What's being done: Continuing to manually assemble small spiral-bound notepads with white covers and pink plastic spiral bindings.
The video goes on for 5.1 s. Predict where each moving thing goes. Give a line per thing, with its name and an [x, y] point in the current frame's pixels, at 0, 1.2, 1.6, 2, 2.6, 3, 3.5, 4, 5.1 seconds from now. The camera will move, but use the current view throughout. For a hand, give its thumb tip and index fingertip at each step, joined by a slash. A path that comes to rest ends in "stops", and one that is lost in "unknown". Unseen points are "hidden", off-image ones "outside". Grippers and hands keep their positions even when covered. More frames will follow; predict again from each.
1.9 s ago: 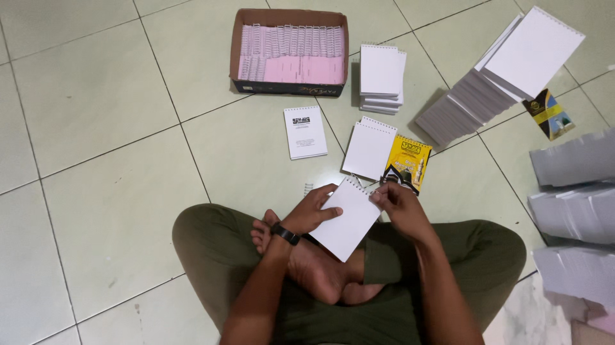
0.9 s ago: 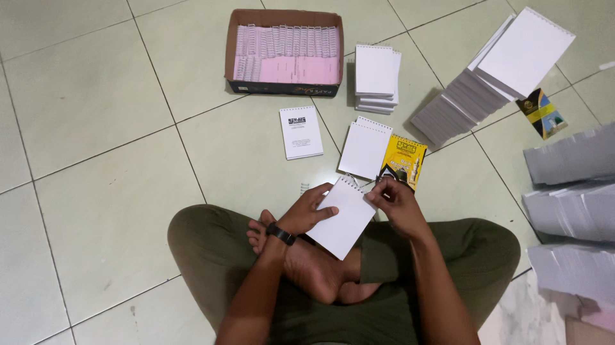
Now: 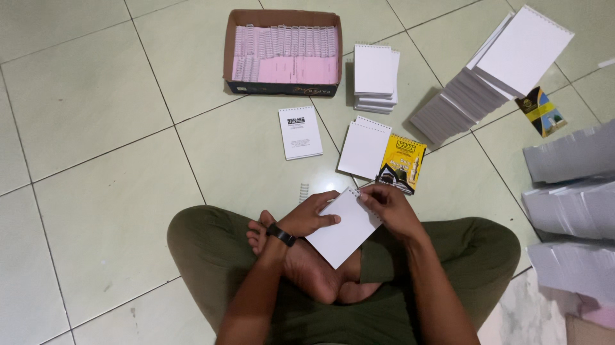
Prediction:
white spiral notepad: [344, 227] [343, 227] [342, 226] [342, 223] [341, 222] [342, 217] [342, 190] [353, 190] [346, 189]
left hand: [343, 218]/[347, 205] [342, 221]/[350, 203] [341, 215]/[346, 203] [340, 212]/[346, 199] [340, 213]/[346, 199] [341, 207]/[346, 194] [334, 195]/[334, 176] [343, 192]/[327, 161] [333, 187]/[322, 179]
right hand: [359, 197]/[355, 195] [360, 204]/[363, 204] [362, 206]/[367, 205] [365, 203]/[366, 201] [361, 197]/[362, 195] [365, 196]/[367, 194] [367, 185]/[376, 175] [365, 191]/[367, 185] [355, 204]/[362, 188]

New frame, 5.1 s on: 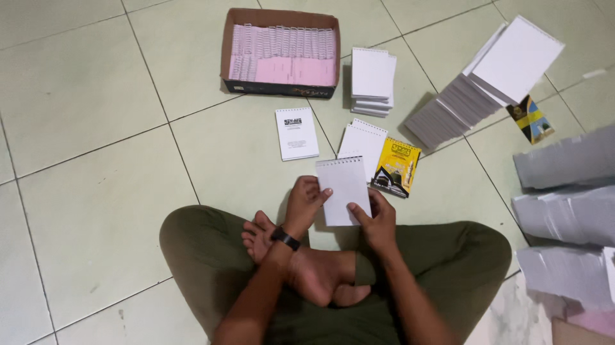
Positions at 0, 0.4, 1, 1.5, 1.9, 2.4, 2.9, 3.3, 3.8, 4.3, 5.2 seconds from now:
white spiral notepad: [343, 191] [317, 187] [391, 75] [383, 72] [382, 71] [383, 73] stops
left hand: [329, 189]/[318, 181] [310, 176]/[314, 170] [383, 66]/[367, 64] [381, 68]/[359, 68] [380, 63]/[360, 62] [413, 27]/[388, 48] [409, 37]/[388, 58] [402, 45]/[399, 40] [291, 146]/[279, 137] [285, 144]/[275, 135] [287, 143]/[281, 132]
right hand: [350, 206]/[358, 190] [320, 219]/[323, 187] [394, 80]/[401, 73] [390, 43]/[391, 72] [383, 63]/[387, 78] [406, 76]/[377, 106] [406, 61]/[378, 70] [392, 85]/[374, 100] [335, 142]/[338, 132] [304, 143]/[312, 136] [304, 153]/[312, 136]

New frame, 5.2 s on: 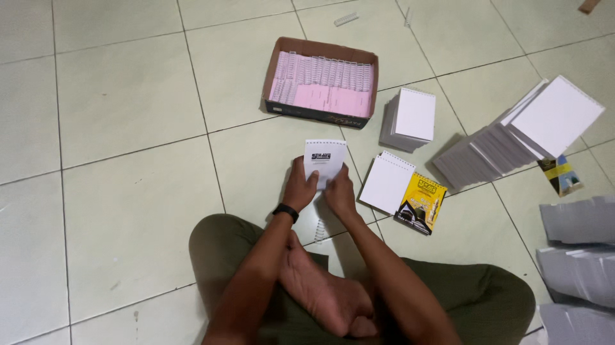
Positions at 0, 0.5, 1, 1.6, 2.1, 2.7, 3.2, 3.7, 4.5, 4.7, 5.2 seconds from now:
white page block with black printed title: [324, 163] [364, 186] [351, 189] [350, 192] [353, 200] [329, 197] [321, 186] [323, 188] [326, 190] [328, 191] [334, 167]
yellow printed cover: [420, 203] [420, 203] [420, 203] [424, 202] [421, 204] [348, 188] [325, 179] [325, 181] [330, 183] [316, 179] [308, 163]
blank white cover sheet: [385, 185] [385, 185] [385, 185] [385, 185] [385, 185] [385, 185] [385, 182] [385, 181] [381, 191] [337, 183] [335, 169]
left hand: [314, 169]/[309, 158] [353, 187]/[350, 179] [340, 189]/[337, 182] [341, 191]/[337, 185] [345, 196]/[343, 190] [337, 195]/[341, 182] [316, 180]/[309, 174] [318, 181]/[311, 176] [324, 183]/[318, 178] [310, 173]/[319, 176] [322, 168]/[319, 157]
right hand: [329, 180]/[338, 165] [390, 221]/[405, 192] [419, 228]/[413, 212] [422, 227]/[419, 226] [418, 225]/[418, 223] [349, 218]/[339, 204] [378, 207]/[379, 187] [383, 207]/[374, 198] [398, 185]/[396, 173] [347, 202]/[335, 191] [345, 174]/[350, 157]

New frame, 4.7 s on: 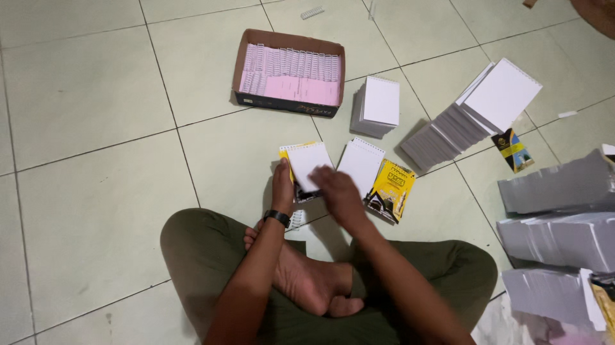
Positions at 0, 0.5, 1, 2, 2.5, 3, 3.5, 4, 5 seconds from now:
white page block with black printed title: [303, 175] [307, 152] [293, 149] [309, 179] [309, 177] [269, 152] [318, 180] [349, 248] [354, 271]
yellow printed cover: [291, 167] [283, 151] hidden hidden [309, 189] hidden hidden hidden hidden
blank white cover sheet: [311, 167] [309, 154] [293, 150] [309, 183] [309, 168] [269, 152] [318, 180] [351, 248] [355, 271]
white spiral binding coil: [297, 218] [297, 218] [297, 218] [297, 218] [297, 218] [296, 208] [353, 204] [357, 212] [363, 233]
left hand: [284, 159]/[293, 163] [295, 153]/[292, 143] [285, 154]/[278, 146] [302, 176]/[305, 166] [305, 176]/[310, 166] [262, 154]/[243, 151] [311, 178]/[299, 160] [341, 244]/[344, 228] [342, 262]/[346, 243]
right hand: [321, 184]/[310, 174] [318, 159]/[323, 142] [301, 163]/[315, 140] [314, 183]/[319, 185] [311, 170]/[316, 175] [283, 218]/[305, 210] [357, 210]/[358, 199] [370, 221]/[364, 203] [367, 244]/[362, 217]

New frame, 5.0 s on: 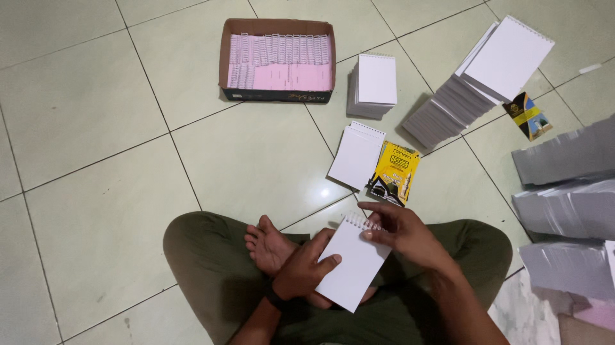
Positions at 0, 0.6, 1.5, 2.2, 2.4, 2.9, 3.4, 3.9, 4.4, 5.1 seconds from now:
white page block with black printed title: [353, 265] [344, 265] [350, 282] [353, 288] [350, 286] [346, 282] [346, 281] [345, 279] [342, 275] [339, 261]
blank white cover sheet: [353, 265] [344, 265] [350, 282] [353, 288] [350, 286] [346, 282] [346, 281] [345, 279] [342, 275] [339, 261]
white spiral binding coil: [362, 222] [355, 224] [364, 238] [372, 245] [370, 246] [369, 239] [368, 241] [372, 243] [368, 237] [354, 228]
left hand: [338, 257]/[342, 236] [330, 262]/[336, 238] [331, 278]/[337, 256] [337, 282]/[343, 258] [336, 279]/[342, 256] [333, 275]/[340, 248] [330, 271]/[335, 253] [330, 268]/[333, 250] [328, 265]/[330, 245] [324, 257]/[324, 237]
right hand: [364, 236]/[358, 207] [350, 227]/[350, 230] [364, 241]/[364, 246] [368, 249]/[373, 256] [366, 255]/[368, 254] [367, 249]/[375, 253] [369, 255]/[379, 260] [372, 258]/[378, 257] [373, 254]/[382, 254] [363, 238]/[378, 235]

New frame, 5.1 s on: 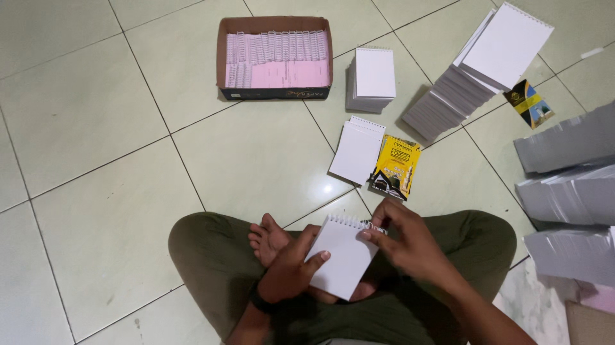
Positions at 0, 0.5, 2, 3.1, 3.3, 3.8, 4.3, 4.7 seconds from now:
white page block with black printed title: [341, 257] [342, 254] [346, 248] [342, 252] [351, 252] [371, 167] [375, 72] [373, 72]
blank white cover sheet: [341, 257] [342, 254] [346, 250] [342, 252] [351, 252] [371, 167] [375, 72] [373, 72]
white spiral binding coil: [356, 223] [353, 224] [360, 219] [359, 223] [369, 223] [376, 133] [377, 45] [375, 46]
left hand: [326, 253]/[326, 233] [328, 252]/[328, 235] [331, 246]/[334, 230] [324, 248]/[324, 231] [331, 251]/[331, 232] [361, 169]/[351, 149] [370, 90]/[352, 74] [353, 115]/[347, 107]
right hand: [364, 233]/[379, 230] [356, 233]/[365, 228] [360, 229]/[357, 222] [353, 235]/[364, 229] [366, 238]/[369, 226] [377, 175]/[394, 163] [383, 83]/[395, 76] [386, 111]/[399, 102]

